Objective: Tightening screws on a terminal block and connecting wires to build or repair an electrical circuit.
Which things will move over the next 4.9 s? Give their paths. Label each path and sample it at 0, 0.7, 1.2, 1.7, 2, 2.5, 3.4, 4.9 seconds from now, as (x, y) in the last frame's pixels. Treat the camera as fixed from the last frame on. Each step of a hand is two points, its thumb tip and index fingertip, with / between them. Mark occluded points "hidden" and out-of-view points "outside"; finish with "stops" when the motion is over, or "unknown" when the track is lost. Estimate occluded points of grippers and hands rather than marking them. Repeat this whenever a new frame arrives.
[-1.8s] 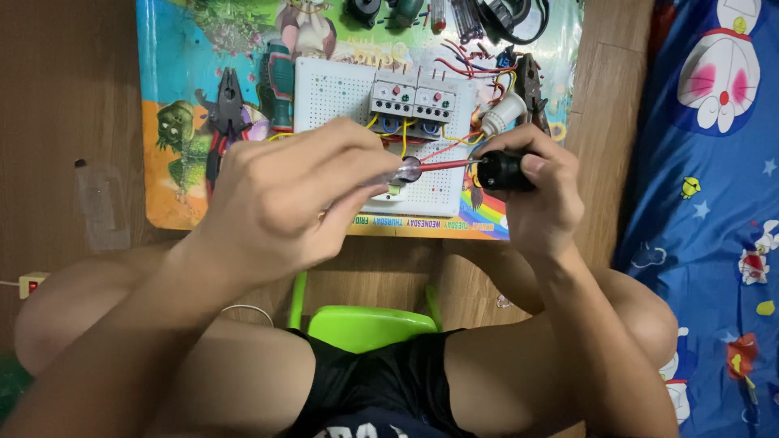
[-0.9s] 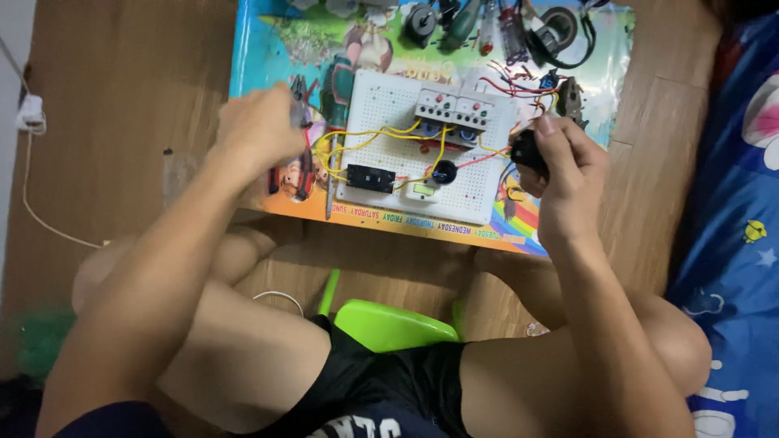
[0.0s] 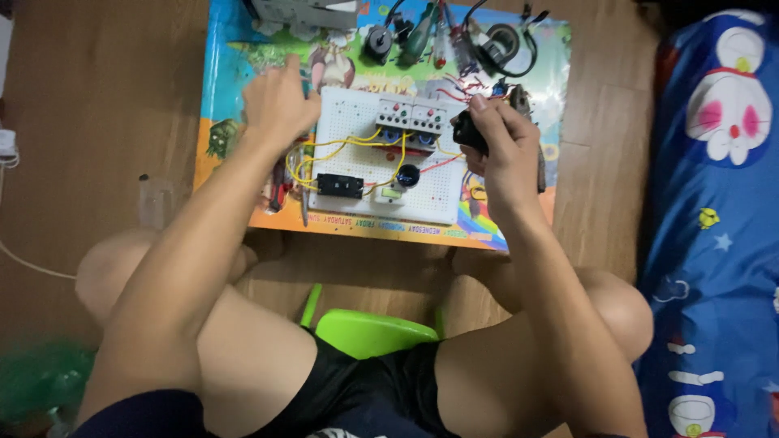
black cylindrical lamp socket: (470, 131) (511, 127) (534, 126) (535, 148) (532, 153) (519, 155) (526, 153) (552, 154)
large green and red screwdriver: (308, 107) (78, 29) (338, 182) (359, 196) (365, 198) (369, 199) (367, 196) (379, 221)
left hand: (302, 94)/(294, 64) (65, 35)/(66, 9) (313, 198)/(359, 188) (358, 237)/(370, 189) (357, 240)/(371, 194) (359, 239)/(372, 198) (353, 235)/(368, 196) (362, 245)/(363, 245)
right hand: (474, 101)/(489, 141) (519, 93)/(494, 120) (546, 103)/(513, 112) (537, 122)/(525, 148) (538, 125)/(536, 155) (519, 129)/(528, 158) (525, 123)/(540, 154) (536, 129)/(535, 156)

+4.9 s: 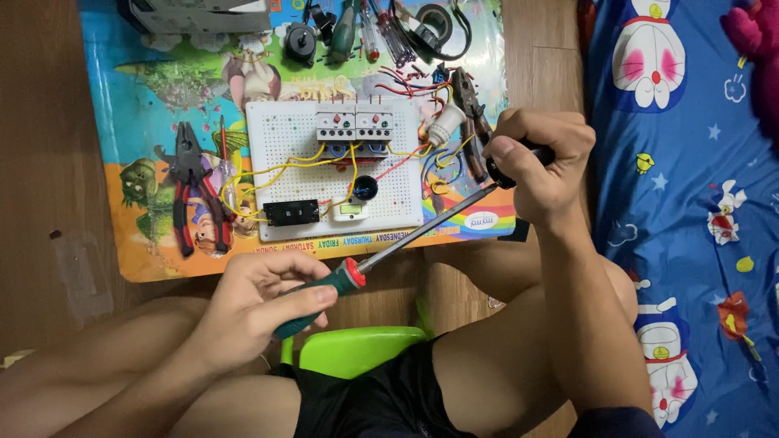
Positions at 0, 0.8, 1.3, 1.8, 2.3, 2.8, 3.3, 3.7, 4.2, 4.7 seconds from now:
black cylindrical lamp socket: (517, 162) (500, 160) (497, 161) (504, 162) (527, 179) (561, 202) stops
large green and red screwdriver: (348, 275) (343, 284) (341, 285) (343, 285) (350, 299) (355, 309) stops
left hand: (333, 293)/(333, 291) (336, 296)/(334, 318) (344, 310)/(336, 299) (358, 317)/(346, 279) (345, 299)/(354, 320) (363, 334)/(350, 313) (365, 353)/(353, 301) (352, 320)/(367, 324) (355, 328)/(354, 323) (353, 334)/(347, 314)
right hand: (498, 139)/(499, 163) (472, 139)/(485, 166) (466, 141)/(480, 168) (464, 137)/(481, 173) (492, 167)/(495, 188) (524, 190)/(534, 208) (526, 188)/(525, 204) (528, 191)/(531, 204) (532, 184)/(527, 201) (528, 184)/(525, 199)

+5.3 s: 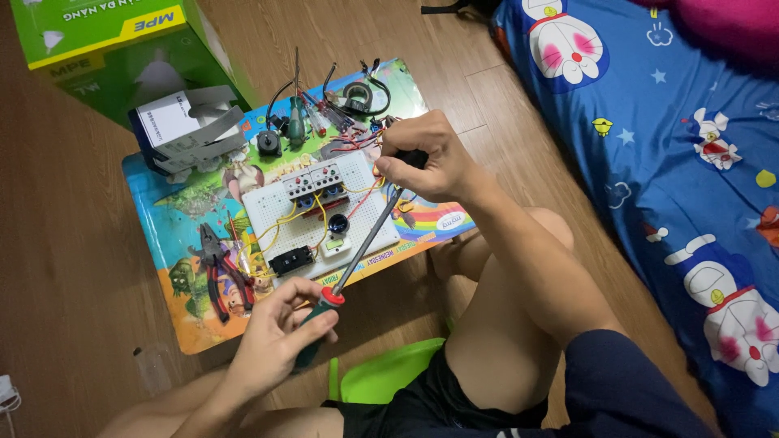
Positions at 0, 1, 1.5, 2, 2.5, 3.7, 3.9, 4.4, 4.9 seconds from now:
black cylindrical lamp socket: (410, 161) (410, 159) (410, 159) (410, 158) (413, 151) (404, 160) (387, 168) stops
large green and red screwdriver: (331, 298) (333, 299) (334, 300) (335, 299) (325, 299) (309, 296) (300, 289) (294, 282) (287, 281)
left hand: (334, 317)/(328, 305) (342, 322)/(331, 297) (326, 304)/(342, 310) (327, 302)/(350, 310) (325, 312)/(333, 305) (311, 312)/(316, 292) (305, 305)/(301, 278) (299, 299)/(293, 274) (295, 296)/(283, 271)
right hand: (375, 160)/(401, 172) (375, 159)/(402, 170) (375, 159)/(399, 170) (375, 157)/(397, 172) (382, 147)/(398, 161) (390, 132)/(388, 164) (371, 142)/(375, 172) (377, 136)/(376, 168) (371, 140)/(380, 170)

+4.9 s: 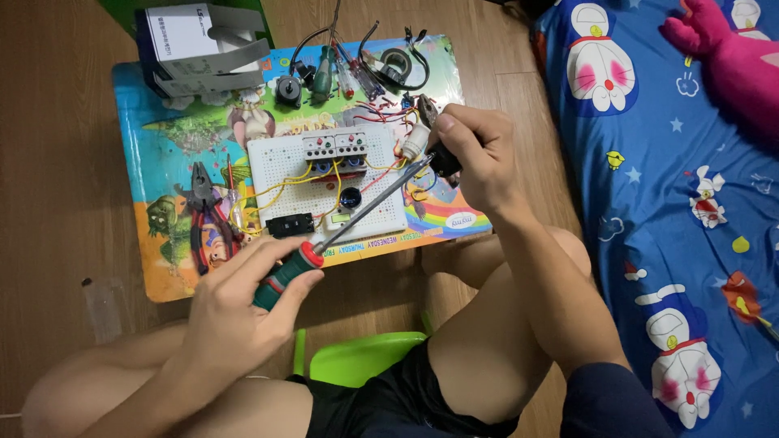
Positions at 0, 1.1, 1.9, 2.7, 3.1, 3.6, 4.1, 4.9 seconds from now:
large green and red screwdriver: (309, 255) (302, 251) (311, 277) (319, 273) (317, 269) stops
left hand: (315, 274)/(307, 243) (300, 259)/(291, 239) (302, 281)/(319, 286) (320, 284)/(327, 274) (316, 281)/(325, 266) (326, 287)/(307, 267) (331, 285)/(311, 260) (328, 281)/(308, 264)
right hand: (442, 121)/(437, 156) (429, 130)/(460, 162) (431, 146)/(464, 173) (435, 139)/(465, 170) (432, 137)/(467, 167) (429, 139)/(467, 165) (426, 137)/(468, 163) (425, 138)/(461, 164)

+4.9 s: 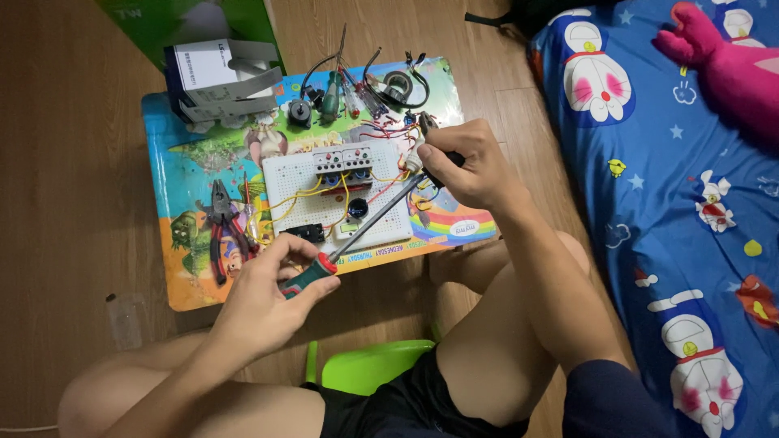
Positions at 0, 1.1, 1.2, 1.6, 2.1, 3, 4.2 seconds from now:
left hand: (336, 281)/(317, 266) (334, 280)/(336, 257) (339, 289)/(321, 256) (323, 271)/(334, 264) (327, 276)/(330, 263) (339, 290)/(327, 259) (332, 276)/(310, 260)

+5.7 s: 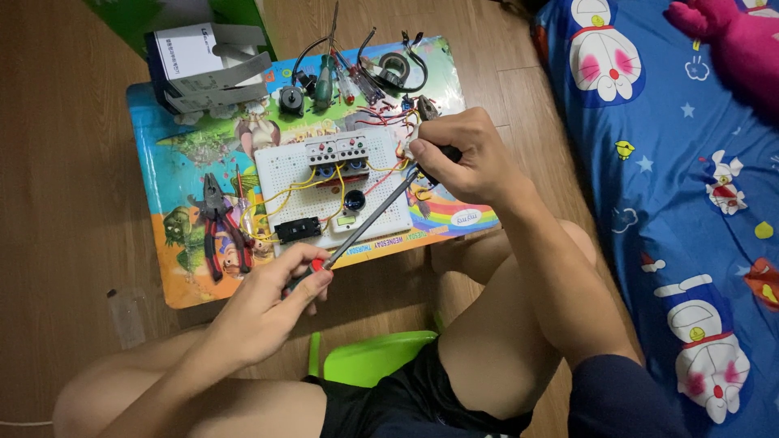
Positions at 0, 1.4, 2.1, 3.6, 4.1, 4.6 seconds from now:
black cylindrical lamp socket: (441, 161) (415, 133) (332, 166) (338, 239) (338, 213) (340, 196)
large green and red screwdriver: (316, 268) (239, 192) stops
left hand: (325, 277)/(332, 268) (231, 211)/(232, 185) (345, 197)/(305, 155) (346, 252)/(339, 231) (345, 227)/(342, 198) (348, 201)/(341, 183)
right hand: (411, 141)/(450, 166) (414, 110)/(402, 121) (351, 145)/(328, 138) (344, 201)/(347, 183) (353, 202)/(358, 185) (363, 189)/(358, 189)

